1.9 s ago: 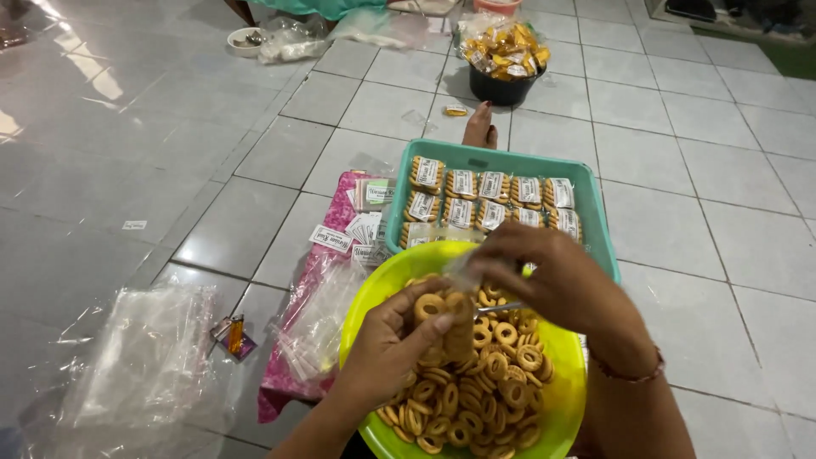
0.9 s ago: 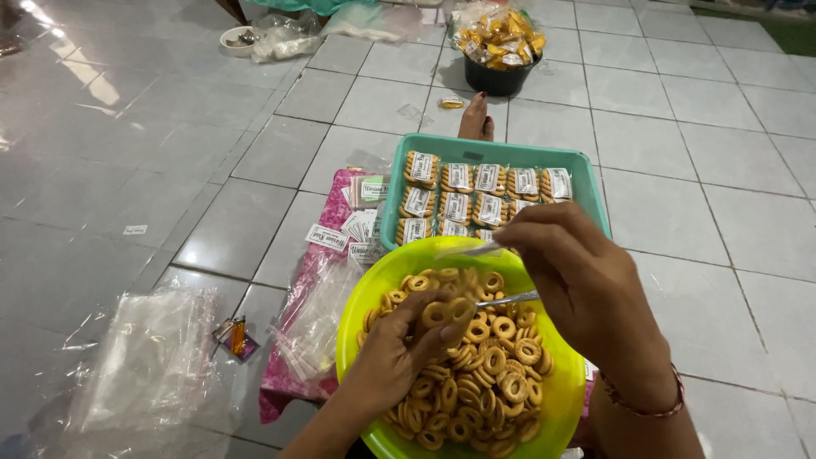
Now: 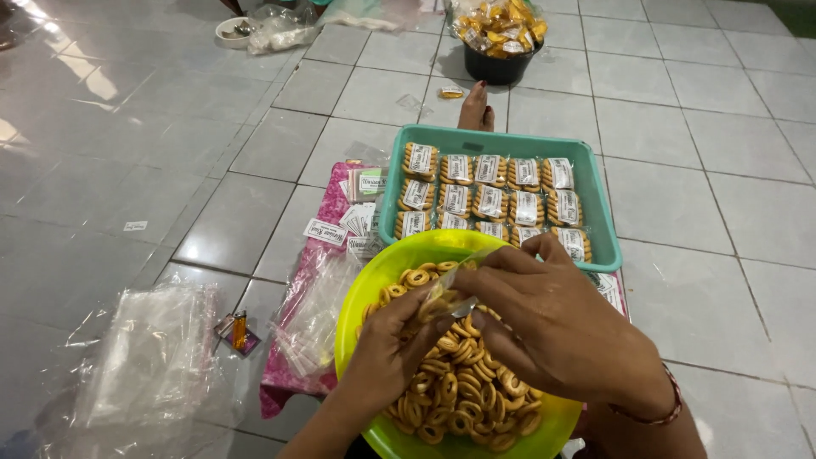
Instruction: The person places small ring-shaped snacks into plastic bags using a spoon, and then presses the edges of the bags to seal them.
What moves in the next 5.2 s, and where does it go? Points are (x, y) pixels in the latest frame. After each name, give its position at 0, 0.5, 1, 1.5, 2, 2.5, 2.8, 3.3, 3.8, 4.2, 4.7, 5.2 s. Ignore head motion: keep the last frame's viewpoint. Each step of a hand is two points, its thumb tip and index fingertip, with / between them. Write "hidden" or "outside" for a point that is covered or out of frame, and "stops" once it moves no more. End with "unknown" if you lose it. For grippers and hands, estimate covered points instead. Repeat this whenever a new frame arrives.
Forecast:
clear bag filled with ring snacks: (440, 301) (447, 302) (447, 306) (449, 306) (448, 305) (442, 304) (442, 304) (436, 307) (433, 318) (431, 310) (438, 302) (433, 291)
white printed paper label: (464, 303) (466, 288) (463, 292) (463, 297) (469, 296) (453, 292) (450, 289) (448, 296) (444, 323) (435, 316) (445, 310) (433, 300)
left hand: (447, 324)/(452, 287) (434, 329)/(456, 296) (434, 328)/(458, 296) (433, 328)/(456, 297) (434, 325)/(458, 299) (431, 324)/(457, 299) (437, 320)/(462, 303) (434, 321)/(460, 299) (457, 346)/(453, 302) (442, 328)/(441, 298) (420, 305)/(425, 288) (407, 297)/(413, 287)
right hand: (480, 322)/(457, 283) (472, 328)/(454, 316) (471, 328)/(451, 320) (472, 336)/(440, 324) (477, 338)/(440, 321) (462, 325)/(443, 324) (455, 327)/(442, 324) (460, 324)/(443, 321) (454, 320)/(442, 307) (463, 282)/(475, 196) (465, 296)/(468, 291) (454, 288)/(451, 284)

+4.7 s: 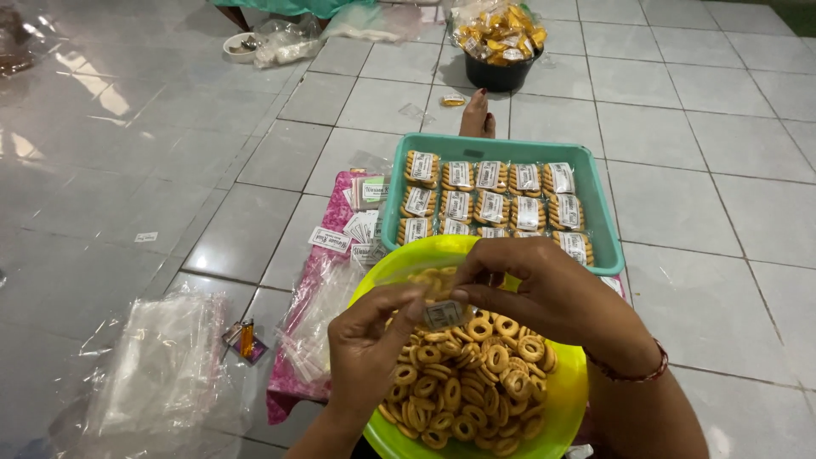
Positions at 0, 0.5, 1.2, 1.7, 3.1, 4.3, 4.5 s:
clear bag filled with ring snacks: (436, 306) (430, 296) (427, 290) (420, 289) (442, 303) (516, 182) (495, 181)
white printed paper label: (442, 314) (430, 305) (427, 295) hidden (447, 304) (519, 181) (500, 179)
left hand: (418, 310)/(423, 293) (405, 302)/(412, 292) (411, 314)/(407, 299) (391, 304)/(395, 305) (437, 326)/(436, 284) (363, 357)/(379, 313) (358, 349)/(372, 306)
right hand: (462, 300)/(465, 295) (450, 292)/(447, 288) (445, 296)/(432, 292) (435, 289)/(440, 285) (460, 279)/(447, 263) (522, 182)/(543, 147) (503, 182)/(523, 149)

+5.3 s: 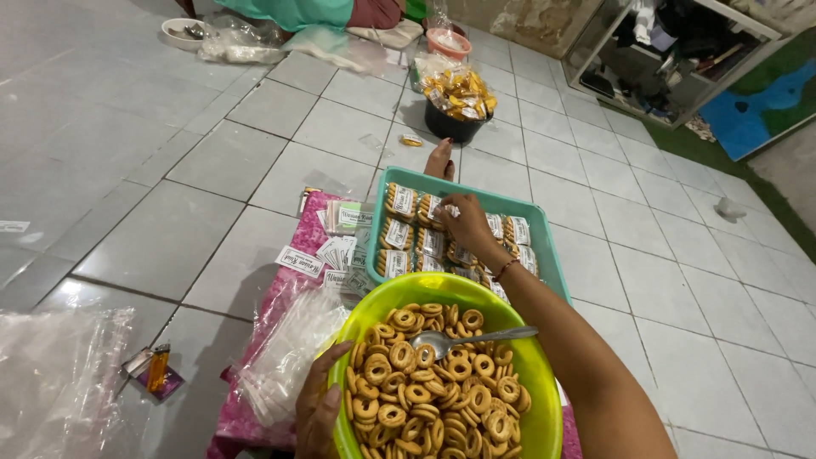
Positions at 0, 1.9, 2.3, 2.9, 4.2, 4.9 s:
small clear plastic bag: hidden (302, 284) (256, 264) (476, 326) (500, 369) (446, 323)
left hand: (342, 397)/(353, 348) (295, 272)/(288, 269) (237, 246)/(229, 238) (421, 330)/(407, 311) (457, 415)/(466, 407) (459, 348)/(474, 347)

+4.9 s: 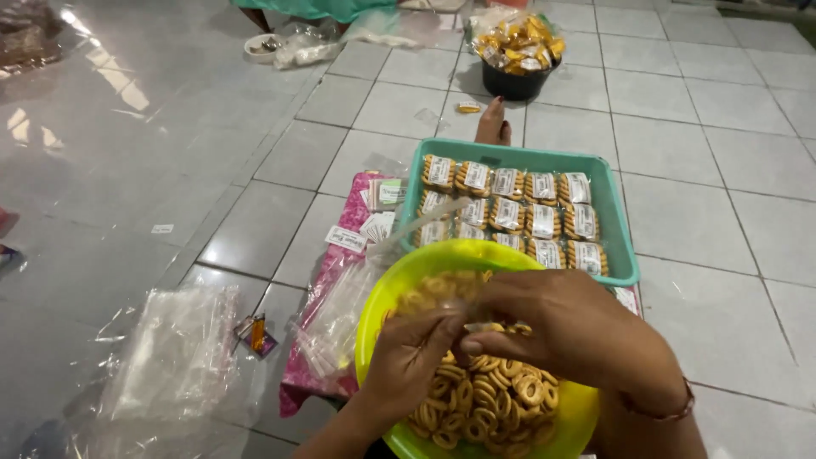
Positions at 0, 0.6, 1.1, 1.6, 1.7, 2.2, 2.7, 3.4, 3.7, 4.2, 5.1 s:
metal spoon: (485, 328) (485, 328) (485, 328) (485, 328) (485, 328) (485, 328) (485, 328) (497, 327) (490, 319) (480, 275) (504, 258)
small clear plastic bag: (446, 300) (456, 316) (481, 338) (445, 294) (460, 307) (455, 294) (426, 302) (409, 304) (411, 305) (413, 309) (419, 305)
left hand: (458, 323)/(479, 323) (468, 358)/(478, 370) (481, 423)/(495, 309) (427, 304)/(449, 289) (444, 318)/(463, 298) (462, 331)/(471, 307) (408, 305)/(420, 292) (397, 301)/(410, 291) stops
right hand: (473, 352)/(482, 326) (501, 348)/(505, 338) (517, 320)/(509, 313) (572, 409)/(548, 353) (606, 440)/(511, 389) (481, 326)/(463, 282) (526, 320)/(528, 293) (519, 339)/(518, 319) (522, 326)/(519, 315) (498, 272)/(498, 258) (509, 228)/(500, 222)

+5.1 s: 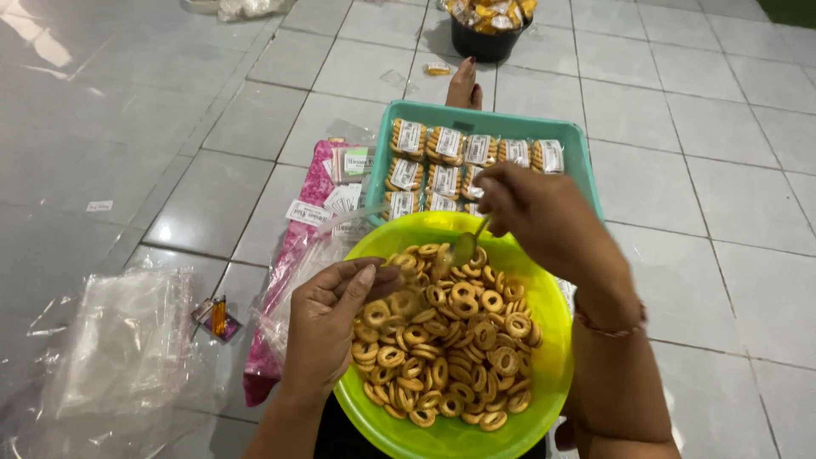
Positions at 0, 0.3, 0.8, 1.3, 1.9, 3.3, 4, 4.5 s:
metal spoon: (482, 227) (472, 249) (456, 285) (483, 259) (520, 223) (466, 239) (491, 190) (470, 224)
small clear plastic bag: (393, 280) (378, 281) (388, 282) (387, 286) (387, 285) (388, 286) (399, 297) (397, 298)
ring-shaped snack: hidden hidden hidden hidden hidden (433, 300) (413, 213) (406, 275)
left hand: (369, 278)/(380, 264) (362, 278)/(372, 263) (362, 279)/(372, 263) (362, 280)/(372, 266) (368, 286)/(374, 264) (372, 284)/(379, 265) (395, 300)/(404, 278) (395, 301)/(405, 272)
right hand: (486, 194)/(476, 188) (443, 363)/(451, 361) (455, 234)/(453, 252) (456, 369)/(487, 368) (569, 167)/(548, 185) (480, 190)/(467, 213) (574, 135)/(544, 140) (515, 180)/(491, 181)

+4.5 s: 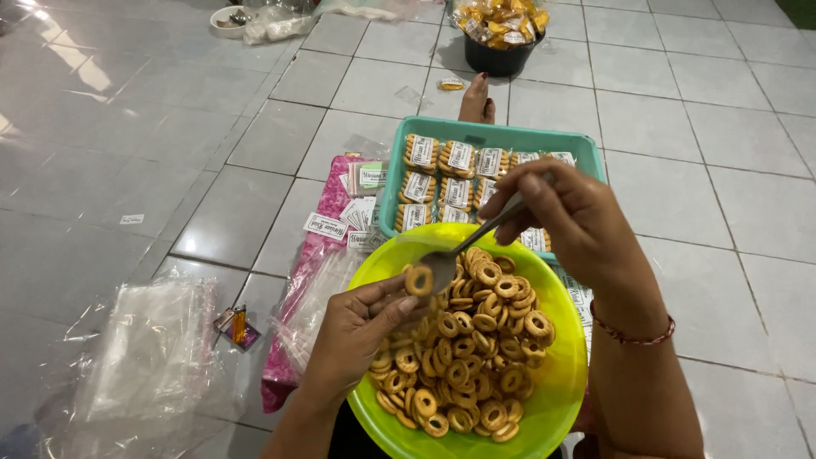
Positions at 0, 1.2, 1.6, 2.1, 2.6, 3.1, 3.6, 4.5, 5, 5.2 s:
metal spoon: (482, 231) (484, 231) (586, 168) (539, 229) (511, 238) (480, 246) (478, 248) (569, 187) (471, 238) (453, 247)
small clear plastic bag: (411, 303) (396, 287) (382, 277) (381, 279) (381, 278) (381, 278) (382, 275) (385, 276) (398, 286) (398, 290)
ring-shaped snack: (420, 280) (396, 286) (378, 275) (374, 277) (375, 276) (375, 278) (376, 276) (381, 278) (402, 294) (410, 295)
ring-shaped snack: hidden hidden hidden hidden hidden (446, 304) (446, 304) (476, 205) (397, 267) (391, 274)
left hand: (409, 306)/(419, 278) (385, 284)/(398, 265) (363, 278)/(369, 259) (360, 280)/(365, 260) (358, 279)/(365, 260) (361, 279)/(367, 260) (362, 277)/(368, 256) (368, 276)/(377, 258) (396, 292)/(398, 262) (401, 301)/(404, 275)
right hand: (526, 188)/(502, 189) (555, 208)/(522, 209) (746, 154)/(720, 132) (541, 177)/(535, 175) (520, 195)/(507, 192) (490, 204)/(476, 213) (490, 204)/(482, 223) (693, 127)/(658, 132) (516, 219)/(500, 210) (503, 254)/(485, 237)

